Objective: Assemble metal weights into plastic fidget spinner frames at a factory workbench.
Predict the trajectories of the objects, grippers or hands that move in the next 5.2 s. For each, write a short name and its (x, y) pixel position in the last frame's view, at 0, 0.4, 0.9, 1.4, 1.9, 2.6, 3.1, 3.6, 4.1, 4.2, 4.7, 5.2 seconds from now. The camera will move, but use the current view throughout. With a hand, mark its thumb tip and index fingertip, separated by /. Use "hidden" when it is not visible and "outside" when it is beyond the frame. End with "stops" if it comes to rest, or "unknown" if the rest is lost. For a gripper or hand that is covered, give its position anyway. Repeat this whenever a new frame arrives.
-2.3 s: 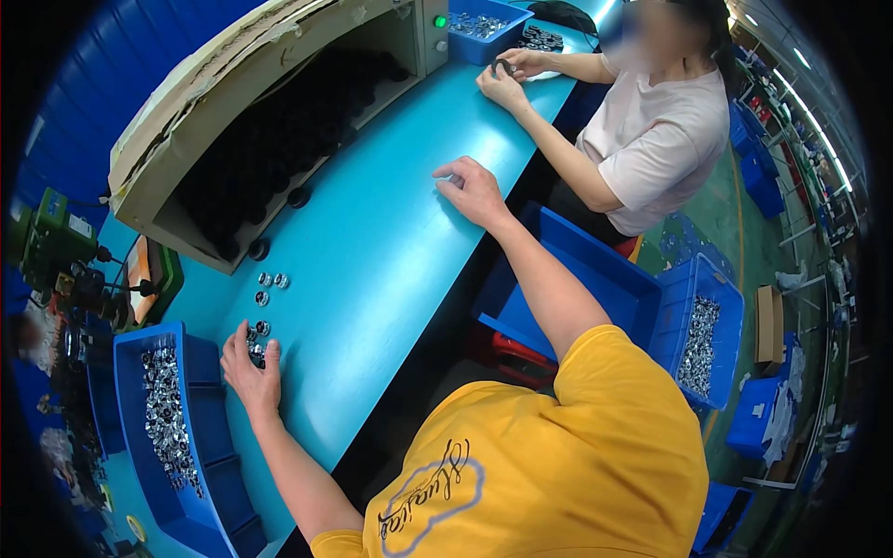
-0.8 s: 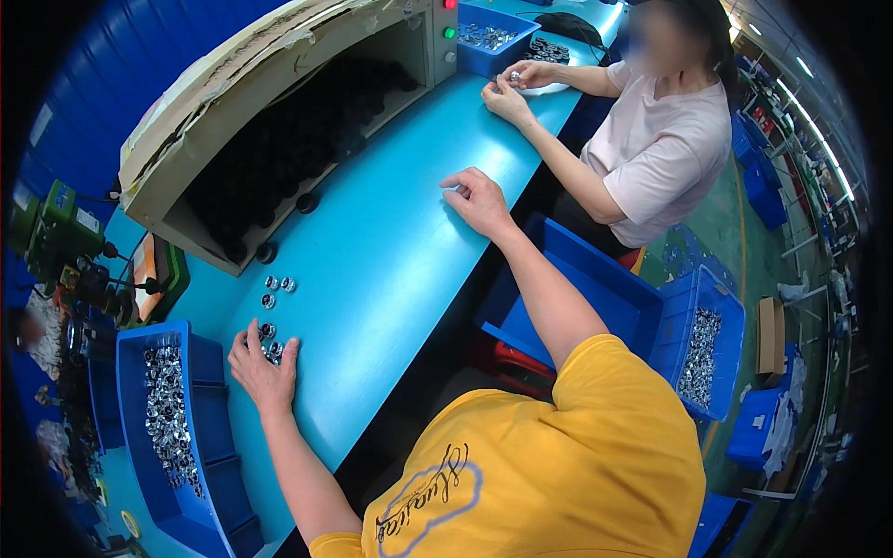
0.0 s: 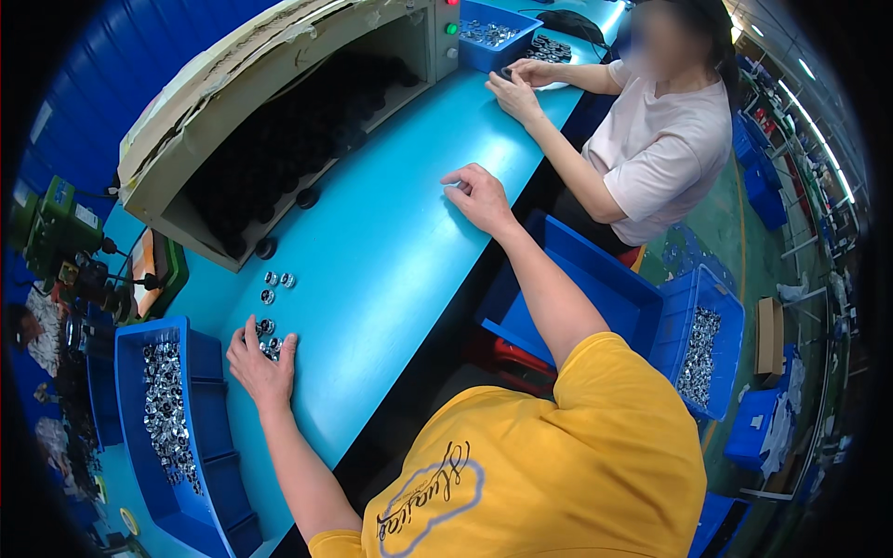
black rubber tire ring: (306, 198) (306, 198) (306, 198) (306, 198) (306, 198) (306, 198) (306, 198) (305, 204) (247, 336) (243, 357) (257, 370) (254, 376)
handful of chrome metal hubs: hidden hidden hidden (204, 480) (159, 434) (246, 357) (251, 360) (246, 367) hidden hidden hidden hidden
right hand: (449, 193)/(446, 185) (447, 192)/(443, 185) (463, 177)/(460, 167) (458, 177)/(456, 168) (458, 179)/(455, 170) (376, 235)/(367, 226) (274, 318)/(258, 293) (307, 214)/(302, 199) (256, 335)/(261, 333) (252, 361)/(258, 359) (266, 372)/(272, 366) (264, 382)/(267, 374)

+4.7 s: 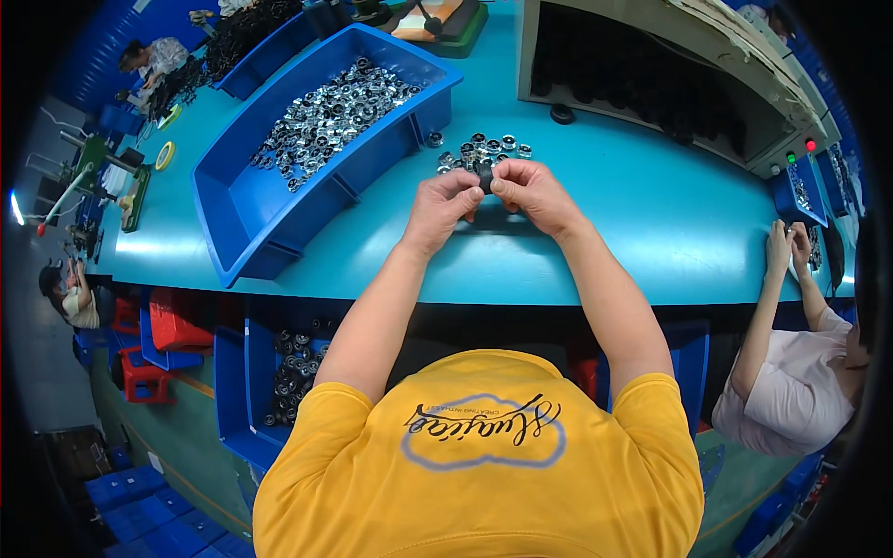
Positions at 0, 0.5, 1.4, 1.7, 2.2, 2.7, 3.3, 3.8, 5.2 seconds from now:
black rubber tire ring: (484, 176) (476, 176) (466, 172) (472, 178) (456, 169) (445, 167) (460, 174) (473, 182) (470, 176)
chrome metal hub: hidden hidden hidden hidden hidden hidden (507, 170) (483, 176) (473, 182)
left hand: (483, 192)/(482, 189) (470, 187)/(470, 182) (453, 172)/(458, 170) (462, 180)/(468, 180) (441, 168)/(453, 169) (421, 162)/(442, 167) (445, 170)/(455, 176) (471, 181)/(478, 189) (480, 183)/(482, 165)
right hand: (488, 185)/(493, 188) (479, 189)/(485, 187) (485, 182)/(488, 163) (477, 200)/(482, 191) (550, 125)/(551, 118) (538, 143)/(540, 130) (496, 159)/(498, 152) (483, 176)/(483, 178) (476, 198)/(478, 173)

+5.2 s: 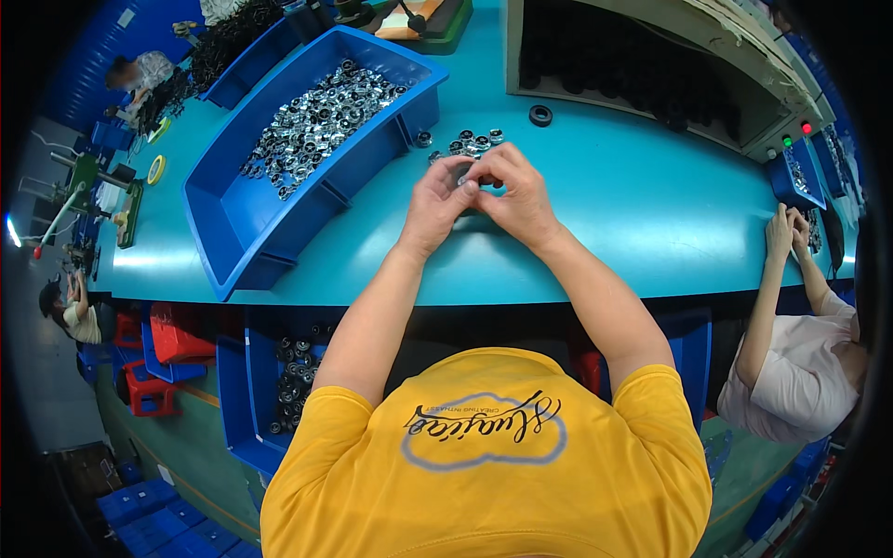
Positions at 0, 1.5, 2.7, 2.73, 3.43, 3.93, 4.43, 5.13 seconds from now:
black rubber tire ring: (462, 176) (439, 177) (474, 180) (473, 180) (466, 175) (460, 172) (443, 180) (393, 227)
chrome metal hub: (465, 181) (464, 167) (475, 180) (475, 180) (466, 175) (460, 172) (443, 180) (396, 228)
left hand: (472, 182)/(473, 163) (443, 172)/(447, 162) (482, 195)/(474, 156) (483, 196)/(475, 156) (471, 184)/(474, 156) (474, 182)/(469, 153) (440, 166)/(456, 168) (387, 220)/(401, 197)
right hand: (469, 197)/(469, 172) (471, 185)/(467, 162) (471, 183)/(472, 174) (472, 183)/(473, 174) (482, 169)/(473, 162) (478, 171)/(471, 163) (520, 135)/(517, 131) (540, 128)/(543, 114)

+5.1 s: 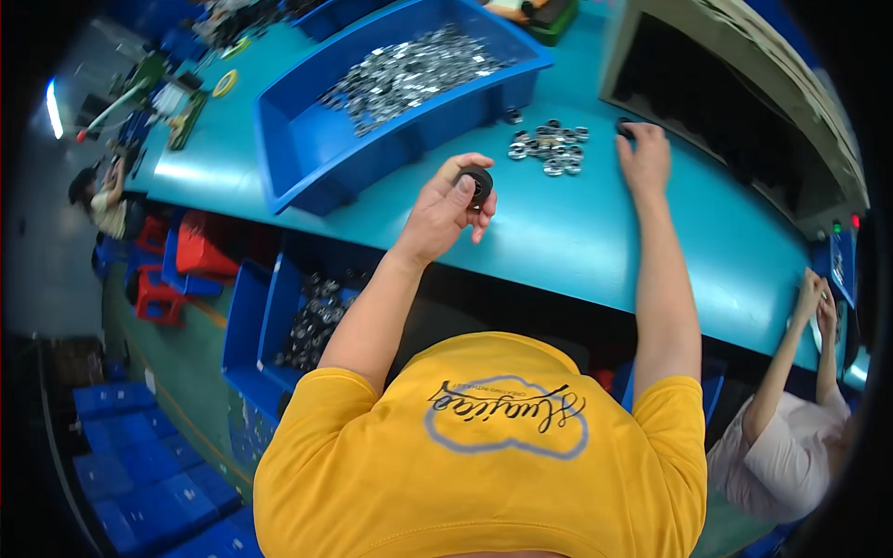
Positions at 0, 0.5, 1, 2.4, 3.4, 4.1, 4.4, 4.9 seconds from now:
black rubber tire ring: (473, 186) (437, 218) (520, 212) (500, 225) (501, 223) (480, 219) (328, 278) hidden
chrome metal hub: (476, 187) (437, 217) (520, 212) (500, 223) (503, 224) (482, 219) (328, 278) hidden
left hand: (471, 176)/(487, 160) (456, 236)/(450, 196) (530, 231)/(537, 188) (490, 208)/(505, 211) (513, 242)/(515, 201) (490, 241)/(480, 201) (337, 294)/(331, 264) (500, 199)/(508, 180)
right hand: (623, 140)/(628, 128) (614, 133)/(616, 125) (531, 216)/(531, 215) (513, 214)/(507, 224) (525, 203)/(512, 218) (515, 210)/(510, 204) (618, 154)/(620, 147) (608, 137)/(616, 134)

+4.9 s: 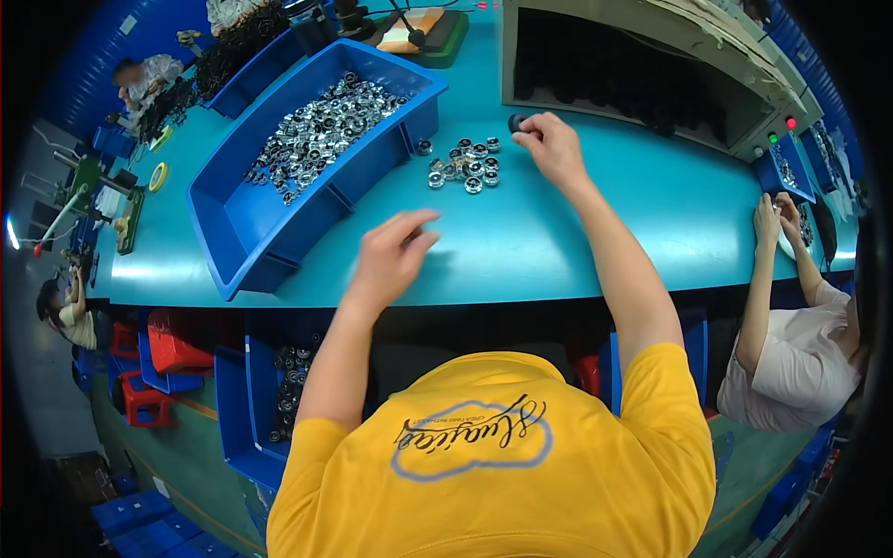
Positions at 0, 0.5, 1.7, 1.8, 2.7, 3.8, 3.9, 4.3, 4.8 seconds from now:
black rubber tire ring: (518, 124) (449, 154) (464, 160) (468, 162) (460, 160) (457, 156) (456, 155) (451, 160) (444, 158)
chrome metal hub: hidden (491, 141) hidden hidden hidden hidden hidden (474, 152) (495, 150)
left hand: (427, 233)/(429, 213) (441, 159)/(451, 161) (464, 174)/(465, 171) (470, 177)/(470, 172) (447, 164)/(462, 170) (455, 168)/(455, 166) (458, 170)/(456, 166) (453, 166)/(456, 166) (429, 159)/(445, 159)
right hand: (518, 140)/(525, 134) (495, 157)/(486, 140) (472, 161)/(470, 156) (476, 160)/(473, 155) (474, 161)/(474, 155) (461, 175)/(463, 170) (462, 173)/(464, 171) (474, 156)/(474, 159) (490, 152)/(480, 136)

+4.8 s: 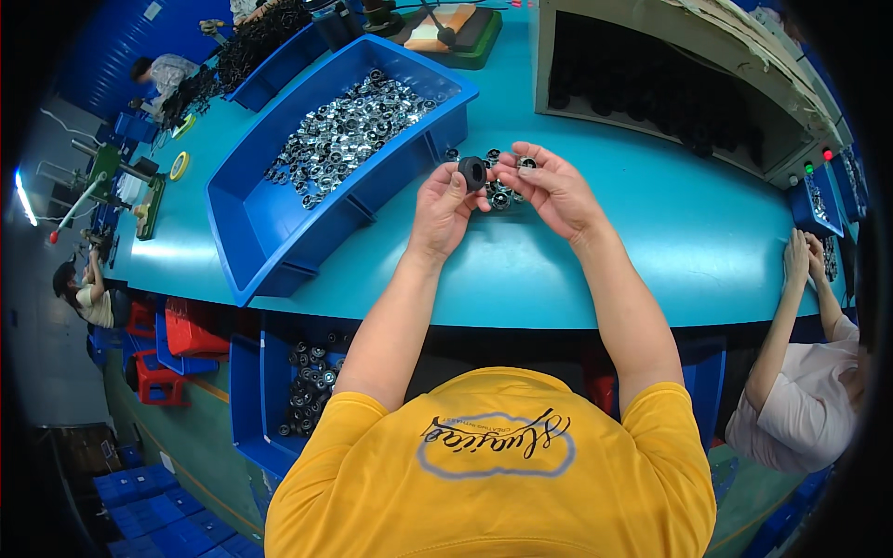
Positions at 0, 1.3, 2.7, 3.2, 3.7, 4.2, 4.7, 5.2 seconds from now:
black rubber tire ring: (472, 173) (487, 178) (483, 185) (486, 184) (489, 179) (503, 187) (487, 184) (492, 187)
chrome metal hub: (526, 165) (497, 184) (481, 187) (486, 188) (487, 179) (487, 181) stops
left hand: (456, 172)/(472, 172) (496, 191)/(490, 165) (490, 188)/(492, 169) (486, 184)/(493, 167) (492, 191)/(490, 159) (504, 204)/(506, 167) (488, 191)/(494, 164) (502, 198)/(497, 163)
right hand: (520, 167)/(511, 148) (496, 194)/(502, 177) (494, 191)/(496, 172) (492, 188)/(495, 167) (494, 183)/(496, 164) (496, 186)/(502, 178) (497, 184)/(492, 171) (497, 180)/(495, 176)

